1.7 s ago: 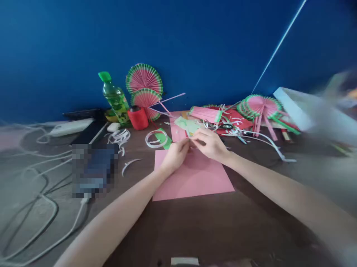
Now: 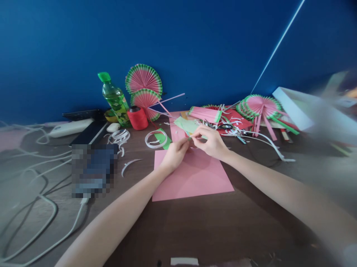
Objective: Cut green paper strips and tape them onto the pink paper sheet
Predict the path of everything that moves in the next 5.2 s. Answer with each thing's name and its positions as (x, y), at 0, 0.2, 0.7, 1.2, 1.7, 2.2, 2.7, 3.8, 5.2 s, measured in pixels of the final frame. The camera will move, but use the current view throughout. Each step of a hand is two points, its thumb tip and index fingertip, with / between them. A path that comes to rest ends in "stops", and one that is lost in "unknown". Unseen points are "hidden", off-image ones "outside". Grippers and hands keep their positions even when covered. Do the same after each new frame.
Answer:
narrow green paper strip: (189, 138) (189, 137) (191, 136) (191, 132) (191, 131) (196, 124) (199, 123) (203, 119) (208, 119)
white tape backing strip: (191, 136) (192, 136) (197, 129) (226, 119) (222, 123) hidden hidden hidden hidden
left hand: (189, 142)/(194, 146) (189, 142)/(196, 144) (189, 142)/(195, 142) (187, 138)/(191, 141) (187, 139)/(194, 136) (194, 138)/(202, 139) (190, 136)/(197, 141) (188, 135)/(189, 139) (185, 135)/(185, 138)
right hand: (194, 139)/(193, 141) (195, 136)/(194, 139) (200, 126)/(199, 129) (232, 117)/(230, 120) (224, 117)/(219, 120) (196, 124)/(189, 122) (190, 134)/(190, 133) (193, 130)/(196, 128) (194, 127)/(197, 126)

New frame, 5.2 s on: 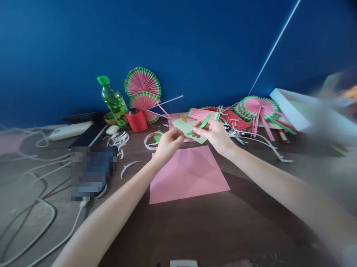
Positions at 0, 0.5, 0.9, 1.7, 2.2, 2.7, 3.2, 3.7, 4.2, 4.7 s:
narrow green paper strip: (205, 121) (208, 118) (206, 119) (202, 123) (189, 141) (186, 149) (187, 150) (185, 154) (184, 150) (184, 150)
left hand: (183, 137)/(184, 140) (142, 134)/(141, 137) (137, 131)/(136, 131) (181, 145)/(178, 150) (170, 145)/(165, 148) (171, 143)/(167, 146) (166, 146)/(162, 149) (162, 162)/(161, 162) (159, 155)/(158, 155) (158, 154)/(158, 154)
right hand: (192, 129)/(195, 128) (194, 125)/(196, 123) (193, 128)/(193, 125) (189, 137)/(186, 131) (196, 131)/(194, 134) (191, 150)/(191, 148) (201, 153)/(199, 153) (206, 154)/(204, 153) (204, 151)/(204, 149) (204, 150)/(204, 149)

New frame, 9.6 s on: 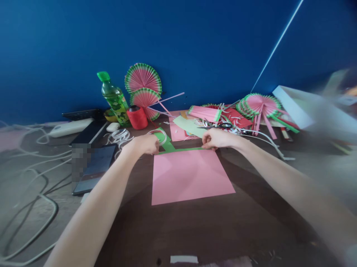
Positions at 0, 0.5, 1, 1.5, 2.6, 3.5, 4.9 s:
pale green paper piece: (191, 127) (191, 127) (191, 127) (191, 127) (191, 127) (191, 127) (149, 111)
right hand: (203, 149)/(205, 147) (208, 149)/(208, 147) (207, 148)/(210, 146) (210, 148)/(217, 145) (190, 157)/(183, 154) (198, 140)/(197, 137) (209, 121)/(204, 119)

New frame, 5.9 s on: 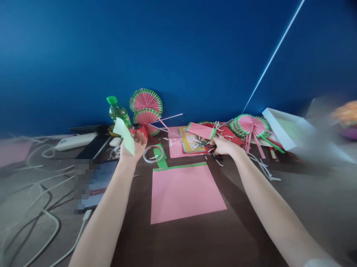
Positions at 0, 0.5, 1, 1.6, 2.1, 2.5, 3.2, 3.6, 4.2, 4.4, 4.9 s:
pale green paper piece: (125, 136) (133, 130) (158, 136) (186, 150) (169, 142) (170, 141) (180, 142) (147, 129) (150, 129) stops
black-handled scissors: (212, 148) (210, 142) (214, 132) (196, 142) (178, 135) (178, 132) (186, 134) (182, 146) (179, 146) stops
left hand: (132, 134)/(133, 136) (141, 135)/(140, 137) (159, 138)/(162, 138) (183, 148)/(186, 151) (165, 140)/(168, 140) (167, 140)/(170, 139) (174, 140)/(176, 141) (144, 130)/(146, 128) stops
right hand: (216, 154)/(212, 146) (214, 150)/(209, 144) (208, 130)/(212, 135) (191, 135)/(197, 141) (203, 137)/(205, 138) (184, 143)/(182, 137) (184, 142)/(187, 134) (183, 154)/(181, 148) (181, 156)/(178, 150) stops

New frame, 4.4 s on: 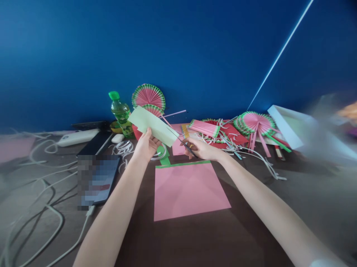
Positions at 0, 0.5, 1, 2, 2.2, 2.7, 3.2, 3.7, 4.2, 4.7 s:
pale green paper piece: (153, 126) (153, 126) (154, 127) (154, 127) (154, 127) (157, 128) (162, 131) (163, 132) (165, 134) (168, 136)
left hand: (150, 128)/(152, 125) (149, 127)/(152, 124) (150, 128)/(153, 125) (151, 128)/(153, 127) (158, 131)/(155, 126) (162, 134)/(158, 125) (168, 137)/(164, 128) (168, 137)/(165, 129) (168, 136)/(168, 135) (172, 139)/(172, 137)

